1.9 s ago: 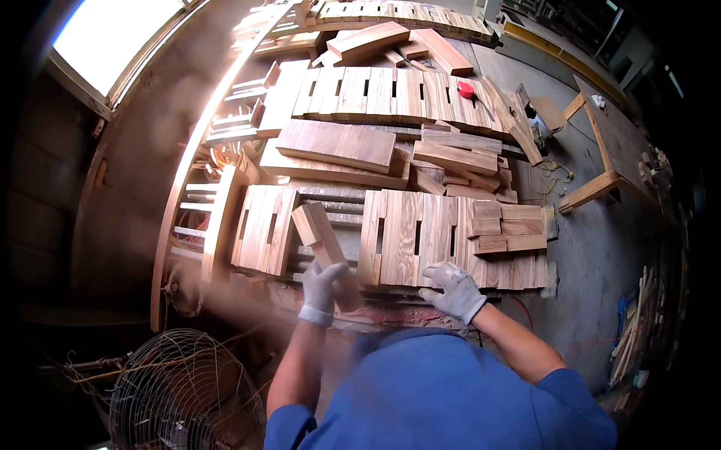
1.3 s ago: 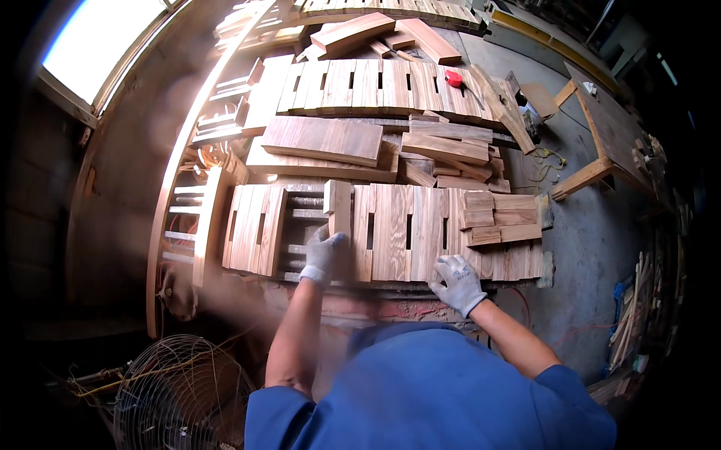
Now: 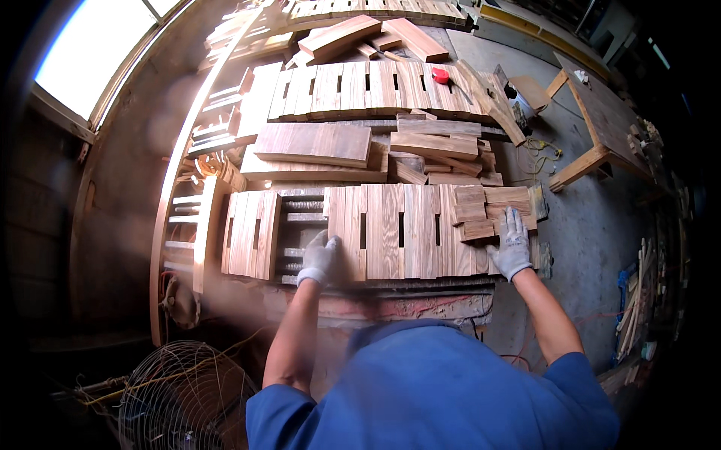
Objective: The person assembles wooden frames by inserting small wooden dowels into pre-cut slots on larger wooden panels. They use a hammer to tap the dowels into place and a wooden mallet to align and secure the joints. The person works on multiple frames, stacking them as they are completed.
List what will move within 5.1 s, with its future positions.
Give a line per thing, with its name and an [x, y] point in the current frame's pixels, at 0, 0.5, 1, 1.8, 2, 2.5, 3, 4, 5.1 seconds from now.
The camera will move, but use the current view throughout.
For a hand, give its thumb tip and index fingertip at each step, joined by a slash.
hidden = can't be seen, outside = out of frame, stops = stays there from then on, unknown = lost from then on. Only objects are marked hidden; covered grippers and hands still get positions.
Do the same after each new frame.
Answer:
notched wooden slat: [497, 228] [490, 239] [430, 241] [309, 227] [313, 228] stops
notched wooden slat: [492, 210] [492, 210] [492, 210] [492, 210] [492, 210] [488, 211] [489, 211] [486, 229] [298, 227]
left hand: [333, 237]/[327, 232] [323, 262]/[309, 250] [397, 278]/[387, 246] [327, 245]/[296, 231] [327, 242]/[299, 227] [314, 233]/[310, 226] [313, 236]/[311, 228] [305, 235]/[299, 229] [307, 224]/[297, 223]
right hand: [489, 249]/[505, 211] [497, 247]/[497, 228] [427, 256]/[420, 239] [420, 278]/[416, 261] [438, 279]/[436, 261] [493, 228]/[499, 205] [495, 226]/[502, 199] [494, 246]/[499, 226] [418, 285]/[419, 274]

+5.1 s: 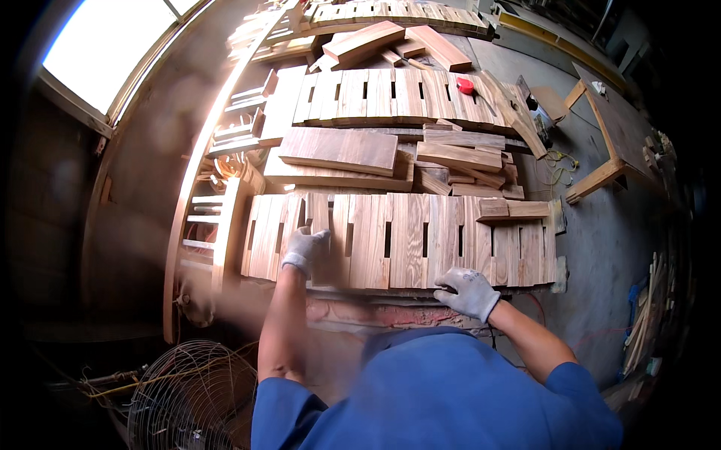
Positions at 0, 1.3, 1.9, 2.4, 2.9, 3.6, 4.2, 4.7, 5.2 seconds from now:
notched wooden slat: [513, 209] [506, 208] [403, 256] [292, 240] [296, 236] [299, 241] stops
left hand: [328, 231]/[317, 230] [321, 243]/[309, 238] [406, 305]/[379, 263] [310, 259]/[274, 242] [314, 254]/[280, 239] [313, 255]/[288, 237] [300, 283]/[302, 289] [304, 281]/[307, 285] [261, 277]/[250, 280]
right hand: [438, 296]/[440, 284] [513, 214]/[511, 201] [403, 274]/[386, 264] [430, 282]/[418, 261] stops

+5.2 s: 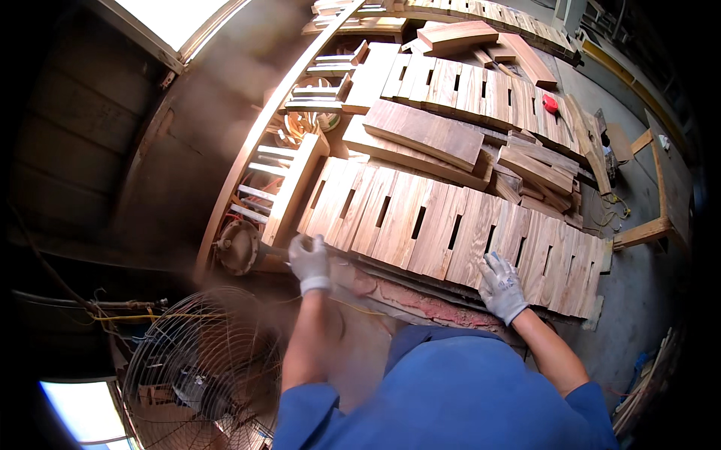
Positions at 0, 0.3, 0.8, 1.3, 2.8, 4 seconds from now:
left hand: [318, 237]/[304, 237] [288, 210]/[267, 200] [302, 195]/[284, 192] [304, 199]/[287, 198] [537, 256]/[521, 230] [557, 265]/[537, 240]
right hand: [485, 288]/[482, 263] [484, 288]/[482, 264] [486, 293]/[483, 266] [483, 298]/[482, 272] [579, 319]/[584, 303] [575, 301]/[569, 306]

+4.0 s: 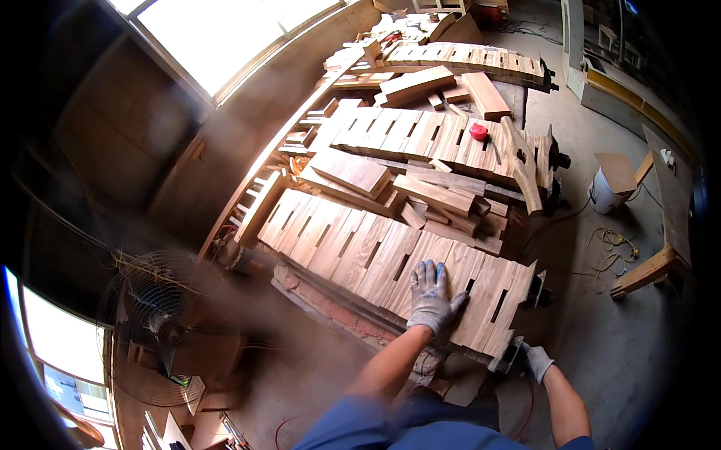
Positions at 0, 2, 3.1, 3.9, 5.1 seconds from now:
right hand: [520, 346]/[514, 352] [512, 348]/[505, 358] [510, 353]/[514, 346] [506, 357]/[516, 349] [542, 306]/[552, 297]

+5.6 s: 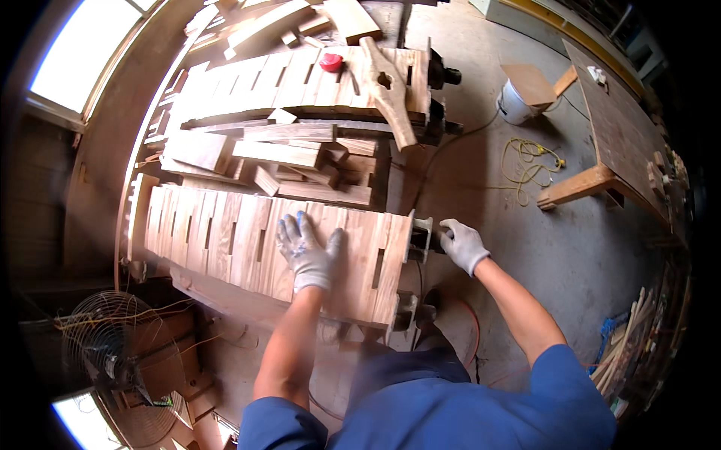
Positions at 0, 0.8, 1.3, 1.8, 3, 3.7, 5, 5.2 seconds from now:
black clamp screw knob: [436, 242] [436, 245] [442, 239] [444, 241] [422, 243] [411, 225] hidden hidden
right hand: [438, 237]/[443, 231] [439, 252]/[439, 231] [444, 242]/[445, 235] [426, 246]/[423, 236] [433, 258]/[427, 253] [484, 383]/[483, 387] [502, 394]/[495, 399] [522, 381]/[513, 385]

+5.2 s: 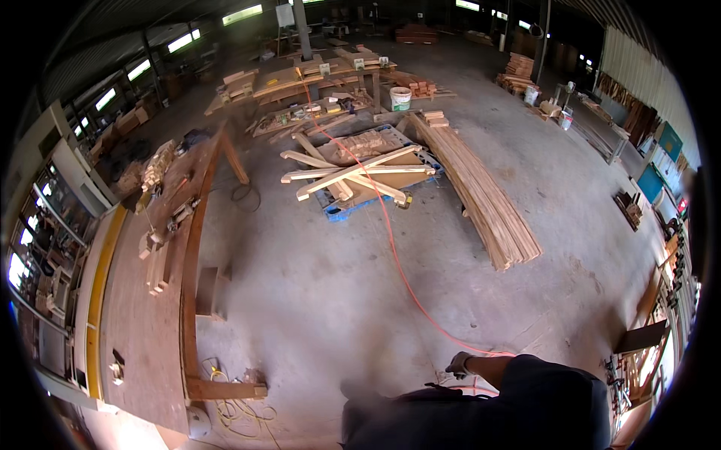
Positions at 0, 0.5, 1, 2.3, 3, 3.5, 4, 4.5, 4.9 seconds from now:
hammer with orange wooden handle: [180, 184] [180, 184] [180, 184] [180, 184] [193, 200] [177, 204] [262, 279] [296, 346] [336, 422]
left hand: [336, 429]/[338, 432] [256, 368]/[261, 371] [246, 316]/[251, 318] [248, 282]/[250, 282] [276, 262]/[275, 264] [284, 260]/[289, 265] [305, 291]/[304, 294] [345, 333]/[348, 333] [376, 400]/[375, 399]
right hand: [443, 371]/[451, 375] [402, 332]/[411, 337] [332, 237]/[331, 236] [190, 196]/[193, 194] [201, 199]/[203, 197] [190, 209]/[192, 207] [266, 273]/[271, 285] [262, 354]/[266, 364] [309, 427]/[305, 431]

